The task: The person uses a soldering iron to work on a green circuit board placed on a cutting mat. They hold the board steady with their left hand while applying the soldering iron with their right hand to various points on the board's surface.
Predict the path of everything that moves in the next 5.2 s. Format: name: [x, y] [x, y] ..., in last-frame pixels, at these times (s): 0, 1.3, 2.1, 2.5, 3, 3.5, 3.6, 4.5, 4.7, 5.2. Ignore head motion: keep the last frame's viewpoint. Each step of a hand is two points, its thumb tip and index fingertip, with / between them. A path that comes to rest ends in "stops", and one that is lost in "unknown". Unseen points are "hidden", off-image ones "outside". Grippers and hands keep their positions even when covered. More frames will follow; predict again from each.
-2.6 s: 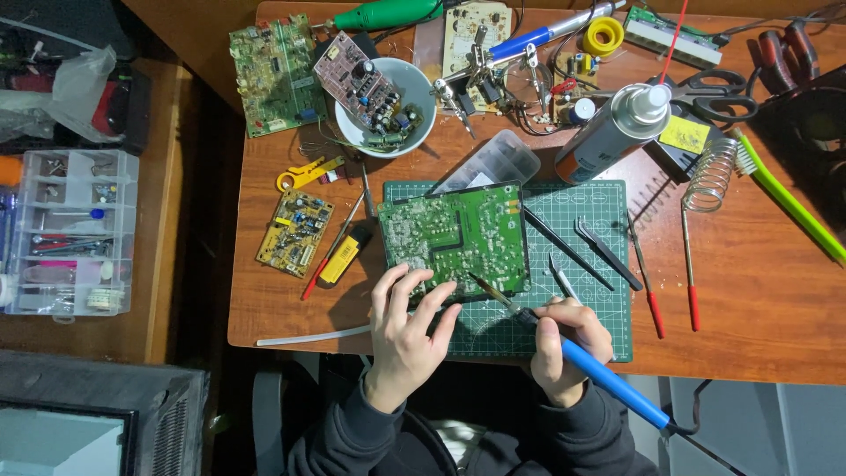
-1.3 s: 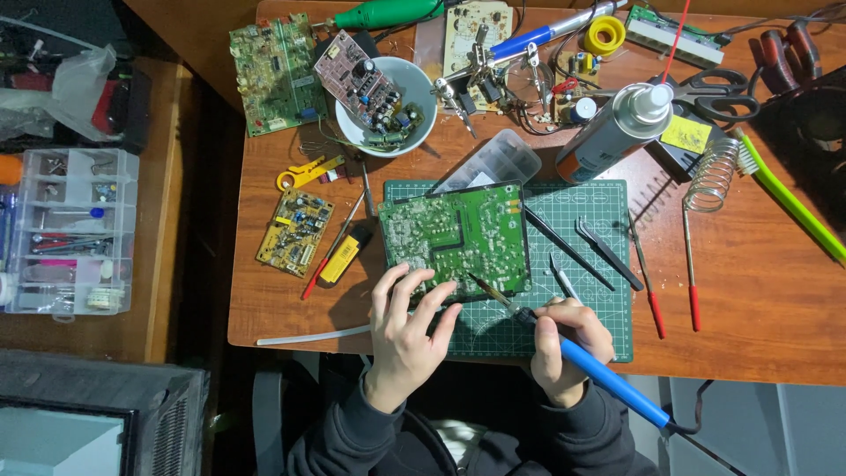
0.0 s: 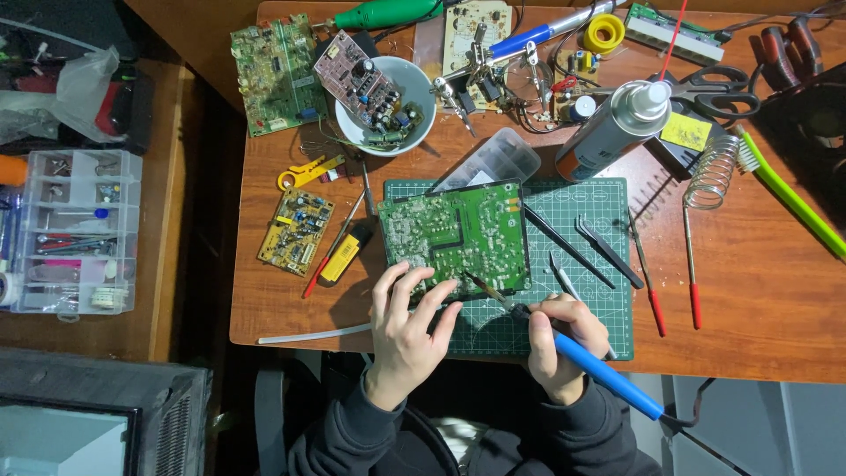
right hand: [537, 313]/[535, 313] [532, 310]/[531, 310] [532, 310]/[530, 309] [532, 310]/[529, 309] [531, 303]/[522, 299] [527, 303]/[517, 297] stops

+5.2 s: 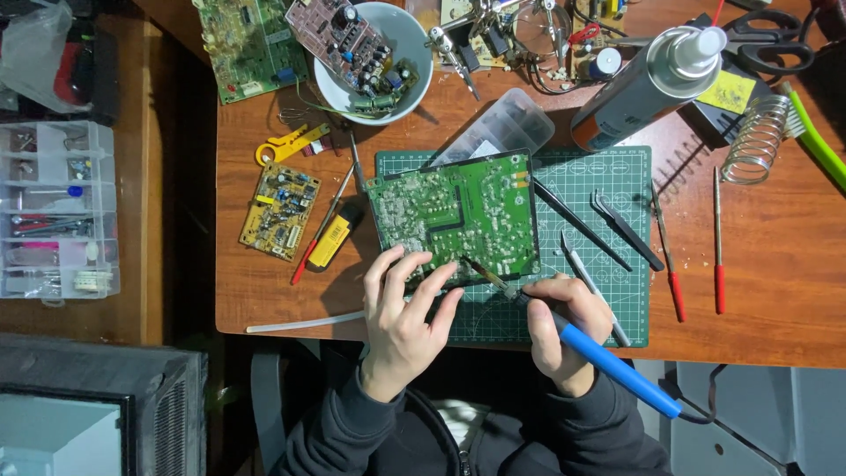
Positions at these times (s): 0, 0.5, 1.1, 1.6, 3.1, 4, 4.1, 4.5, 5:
blue-handled soldering iron: [571, 335] [572, 339] [577, 341] [580, 347] [593, 331] [570, 345] stops
right hand: [533, 296]/[521, 285] [536, 298]/[524, 289] [545, 305]/[538, 297] [546, 307]/[540, 305] [567, 304]/[581, 310] [544, 308]/[555, 327] stops

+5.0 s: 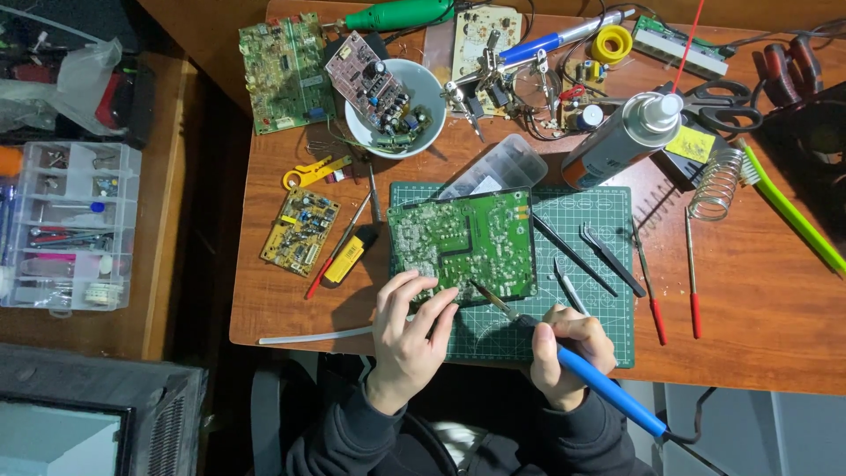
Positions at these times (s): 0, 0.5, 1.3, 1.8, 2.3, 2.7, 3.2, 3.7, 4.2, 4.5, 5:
blue-handled soldering iron: [568, 358] [566, 356] [569, 359] [572, 361] [564, 356] [566, 358] [565, 358] [573, 363] [578, 366] [585, 366] [586, 364]
right hand: [543, 323]/[552, 339] [544, 322]/[552, 338] [543, 323]/[552, 338] [545, 323]/[552, 340] [538, 323]/[547, 337] [540, 323]/[548, 337] [542, 323]/[548, 337] [551, 327]/[558, 344] [559, 330]/[565, 349] [568, 331]/[572, 348] [572, 331]/[574, 346]

